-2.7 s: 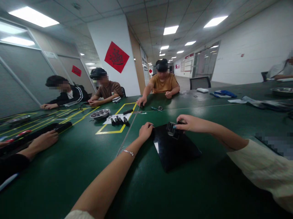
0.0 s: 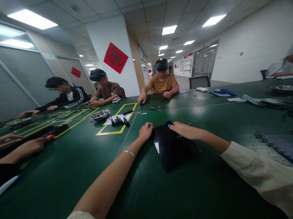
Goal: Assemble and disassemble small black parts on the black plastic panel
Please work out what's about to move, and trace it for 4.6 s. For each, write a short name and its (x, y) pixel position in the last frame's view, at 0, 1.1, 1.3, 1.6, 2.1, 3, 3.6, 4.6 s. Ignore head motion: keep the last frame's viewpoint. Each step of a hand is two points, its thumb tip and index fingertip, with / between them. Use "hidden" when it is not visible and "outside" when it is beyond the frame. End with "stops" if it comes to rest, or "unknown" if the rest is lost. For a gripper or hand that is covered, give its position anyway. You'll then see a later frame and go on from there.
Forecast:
left hand: (151, 127)/(152, 125) (156, 125)/(158, 123) (158, 127)/(160, 125) (159, 128)/(161, 127) (161, 130)/(163, 129) (165, 135)/(167, 132) (168, 149)/(166, 139) (147, 122)/(149, 122)
right hand: (169, 126)/(168, 131) (189, 124)/(188, 123) (186, 124)/(188, 121) (185, 122)/(188, 123) (185, 122)/(186, 122) (180, 120)/(179, 124) (165, 141)/(170, 145) (171, 127)/(166, 123)

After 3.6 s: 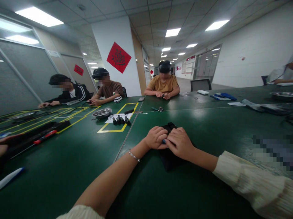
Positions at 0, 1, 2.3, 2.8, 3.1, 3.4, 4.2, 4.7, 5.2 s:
black plastic panel with white label: (174, 153) (174, 153) (173, 129) (168, 130) (172, 131) (173, 130) stops
black bracket with small plastic bag: (171, 127) (174, 128) (183, 130) (177, 131) (181, 132) stops
left hand: (169, 148)/(166, 139) (149, 121)/(151, 122) (165, 129)/(165, 131) (162, 128)/(163, 128) (164, 129)/(165, 131) (166, 129)/(164, 134) (164, 129)/(163, 133) stops
right hand: (166, 140)/(170, 144) (172, 128)/(168, 123) (180, 127)/(179, 124) stops

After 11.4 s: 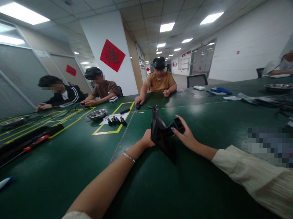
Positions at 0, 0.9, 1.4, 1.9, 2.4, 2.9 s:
black plastic panel with white label: (162, 135) (155, 139) (158, 144) (158, 148) (158, 144) (161, 139)
black bracket with small plastic bag: (176, 127) (169, 126) (162, 129) (161, 130) (161, 132) (163, 126)
right hand: (173, 129)/(176, 116) (164, 132)/(166, 116) (161, 136)/(158, 119) (161, 139)/(158, 120) (151, 177)/(137, 167) (155, 162)/(145, 153)

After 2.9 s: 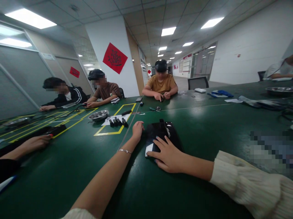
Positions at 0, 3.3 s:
black plastic panel with white label: (163, 140) (248, 121)

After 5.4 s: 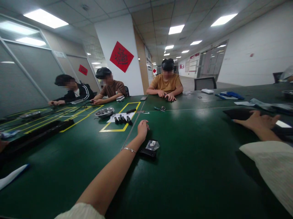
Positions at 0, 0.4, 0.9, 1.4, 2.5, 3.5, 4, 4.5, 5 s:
black plastic panel with white label: (256, 119) (195, 117) (178, 146) (182, 147) stops
black bracket with small plastic bag: (150, 150) (150, 150) (150, 150) (146, 149) (150, 175) (152, 179) (152, 179) (152, 179) (148, 178)
right hand: (233, 119)/(251, 112) (181, 122)/(192, 111) (164, 143)/(173, 132) (155, 171)/(146, 152) (153, 208)/(144, 186) (240, 121)/(245, 121) (192, 112)/(190, 109) (157, 158)/(149, 152) (150, 214)/(143, 186)

